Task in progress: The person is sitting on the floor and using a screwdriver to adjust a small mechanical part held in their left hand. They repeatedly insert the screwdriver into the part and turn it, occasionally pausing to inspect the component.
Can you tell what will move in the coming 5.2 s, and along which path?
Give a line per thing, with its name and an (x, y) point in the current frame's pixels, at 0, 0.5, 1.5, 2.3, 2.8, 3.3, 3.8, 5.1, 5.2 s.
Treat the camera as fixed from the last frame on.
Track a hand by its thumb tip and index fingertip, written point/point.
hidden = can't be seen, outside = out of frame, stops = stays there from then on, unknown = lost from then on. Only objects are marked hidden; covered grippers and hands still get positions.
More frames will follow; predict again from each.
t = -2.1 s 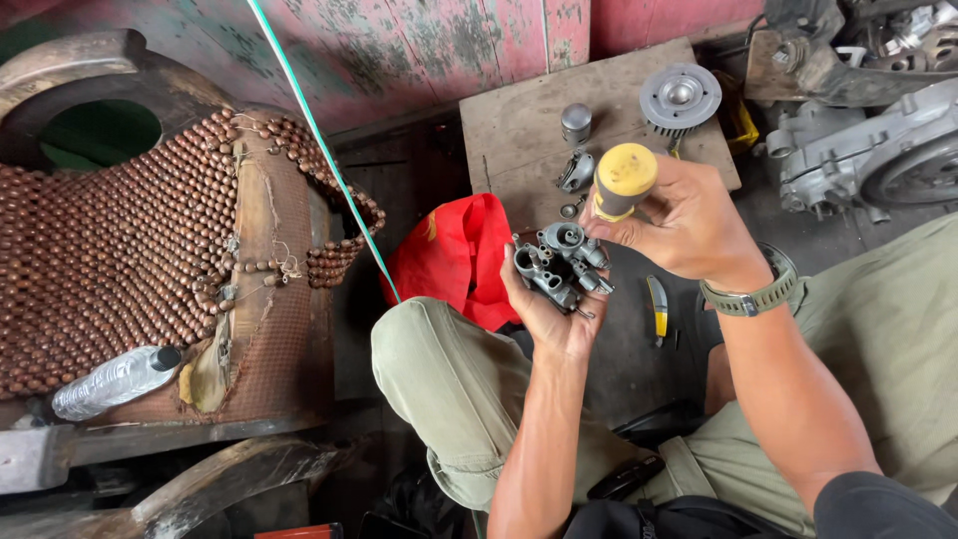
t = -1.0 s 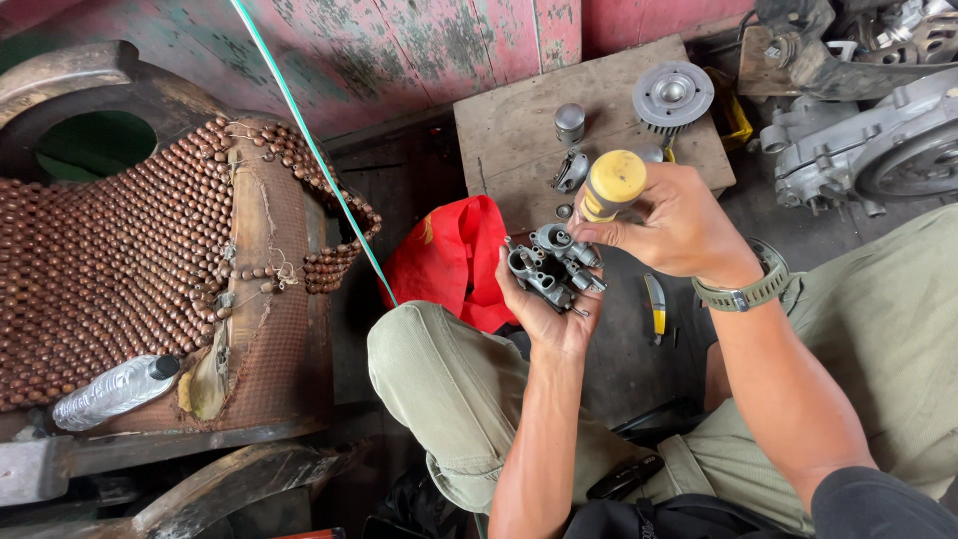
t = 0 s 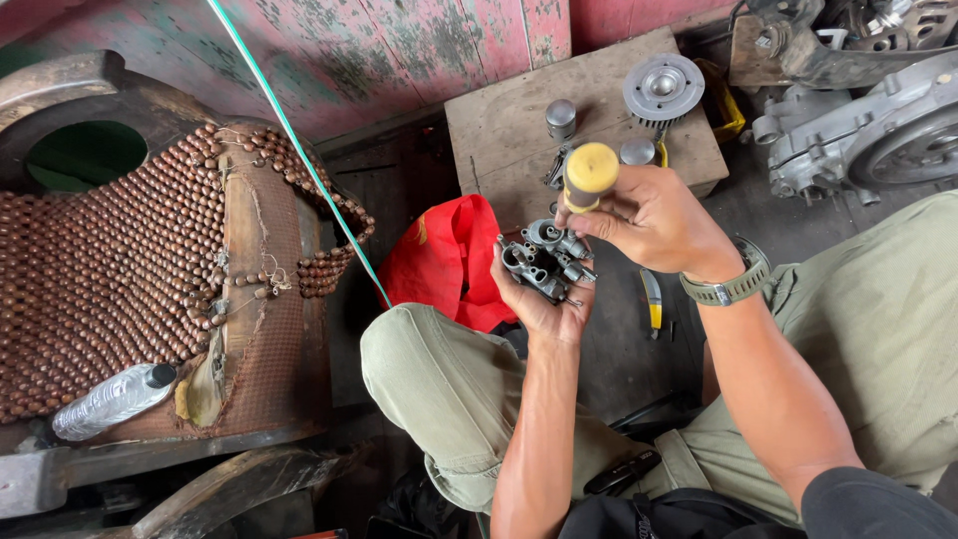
yellow and gray screwdriver: (584, 187) (600, 184) (604, 177) (577, 190) (570, 201) (574, 204) (566, 187) (586, 198) (590, 195)
right hand: (566, 224)/(561, 212) (559, 229)/(563, 211) (562, 217)/(576, 196) (565, 223)/(562, 217) (559, 228)/(563, 213) (557, 231)/(560, 210) (564, 224)/(558, 214) stops

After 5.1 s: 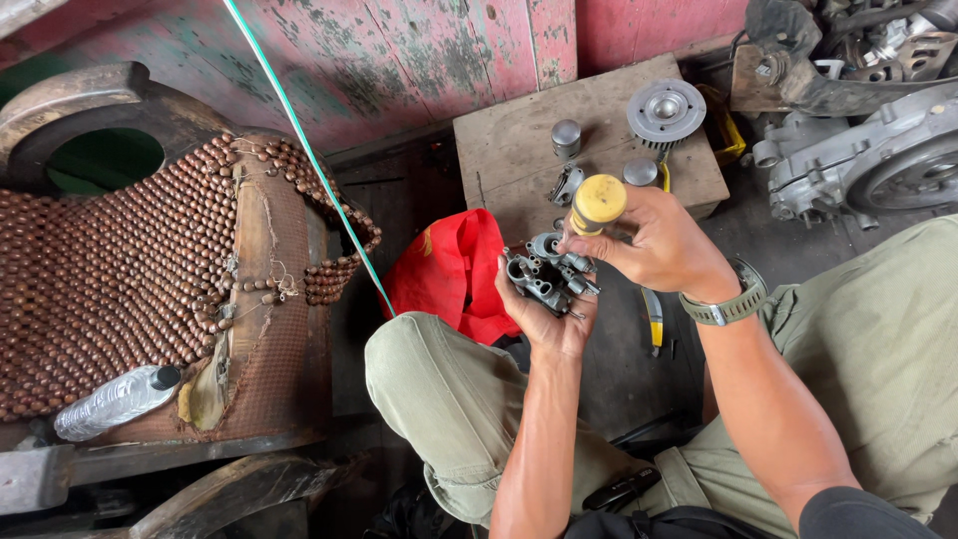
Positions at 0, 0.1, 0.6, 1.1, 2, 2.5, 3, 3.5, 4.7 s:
gray metal carburetor body: (549, 271) (548, 271) (548, 272) (549, 272) (550, 271) (550, 270) (549, 272) (546, 269) (531, 292)
yellow and gray screwdriver: (591, 213) (594, 210) (577, 210) (579, 221) (584, 216) (577, 209) (586, 211) (597, 202) (570, 238)
left hand: (495, 254)/(546, 238) (495, 256)/(544, 242) (496, 252)/(548, 238) (494, 253)/(547, 238) (493, 252)/(545, 237) (495, 253)/(548, 237) (495, 250)/(546, 235) (492, 255)/(546, 239) (475, 281)/(528, 263)
right hand: (566, 246)/(565, 232) (567, 244)/(564, 232) (568, 243)/(560, 234) (566, 242)/(564, 231) (566, 247)/(566, 232) (574, 244)/(561, 228) (568, 242)/(563, 235) (572, 240)/(563, 225) (539, 270)/(543, 256)

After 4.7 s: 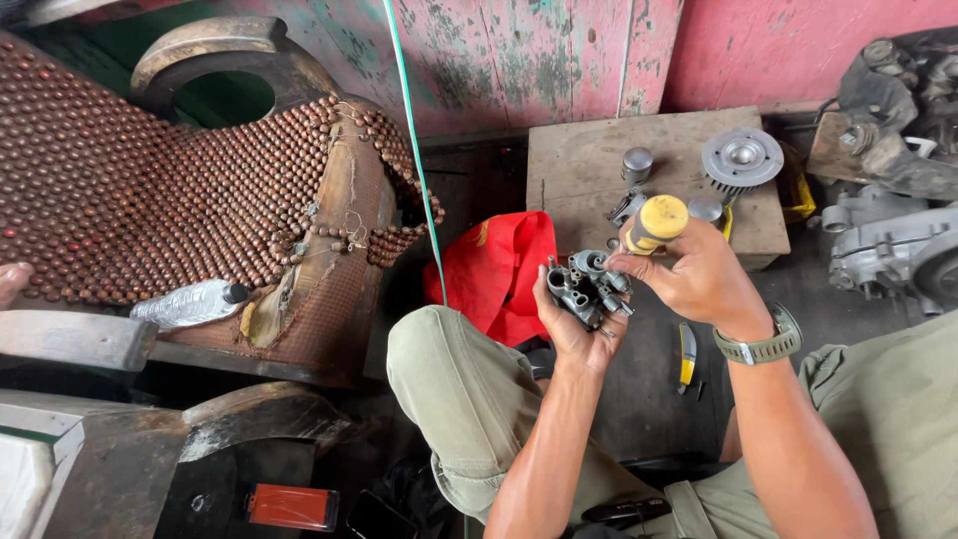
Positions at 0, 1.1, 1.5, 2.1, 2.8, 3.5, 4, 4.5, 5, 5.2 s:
gray metal carburetor body: (587, 286) (608, 272) (611, 272) (611, 272) (610, 272) (610, 271) (602, 270) (634, 260) (638, 260) (630, 260)
yellow and gray screwdriver: (647, 232) (676, 204) (665, 213) (666, 215) (668, 204) (686, 189) (631, 216) (662, 220) (674, 212) (667, 215)
left hand: (537, 265)/(590, 259) (565, 247)/(616, 242) (567, 250)/(615, 242) (567, 249)/(614, 240) (566, 249)/(620, 241) (564, 249)/(610, 241) (554, 247)/(605, 243) (588, 225)/(639, 225) (590, 233)/(637, 231) (581, 232)/(630, 232)
right hand: (610, 256)/(617, 244) (645, 240)/(663, 228) (639, 245)/(650, 233) (639, 244)/(655, 231) (654, 237)/(642, 225) (664, 220)/(654, 218) (621, 255)/(633, 243) (667, 248)/(676, 240) (668, 248)/(684, 237) (669, 251)/(684, 243)

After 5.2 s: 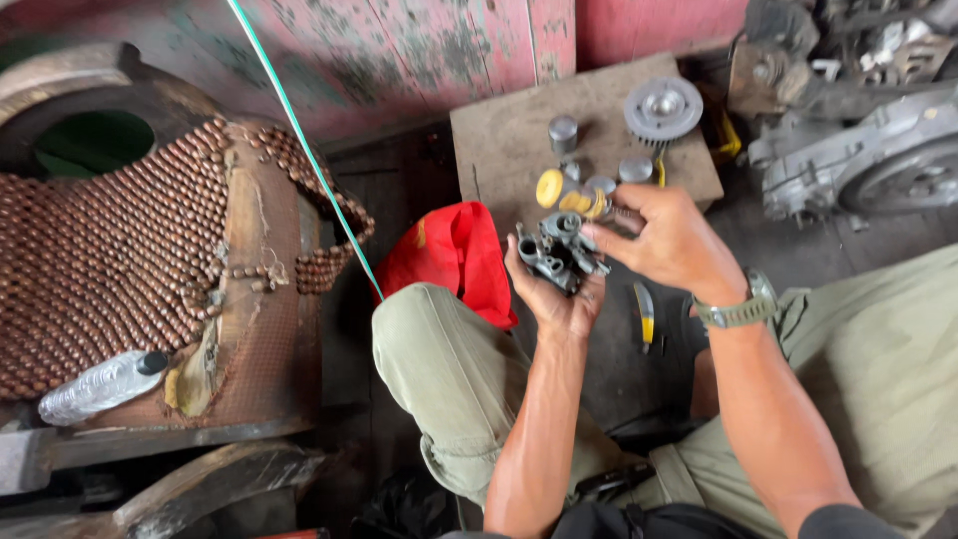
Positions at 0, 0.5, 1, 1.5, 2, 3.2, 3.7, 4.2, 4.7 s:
gray metal carburetor body: (558, 250) (512, 259) (487, 273) (505, 264) (510, 264) (502, 260) (507, 249) (519, 253) (521, 252)
yellow and gray screwdriver: (584, 201) (645, 153) (571, 186) (611, 177) (537, 193) (585, 157) (625, 131) (625, 144) (635, 207)
left hand: (502, 230)/(553, 220) (467, 250)/(505, 231) (439, 273)/(476, 251) (456, 259)/(499, 237) (459, 254)/(504, 235) (449, 256)/(498, 227) (461, 251)/(498, 225) (467, 254)/(520, 223) (473, 262)/(521, 224)
right hand: (592, 238)/(606, 227) (618, 178)/(618, 176) (573, 203)/(578, 213) (607, 197)/(606, 216) (514, 250)/(548, 241) (589, 173)/(567, 171) (614, 148)/(608, 124) (614, 162)/(639, 132) (667, 227)/(677, 222)

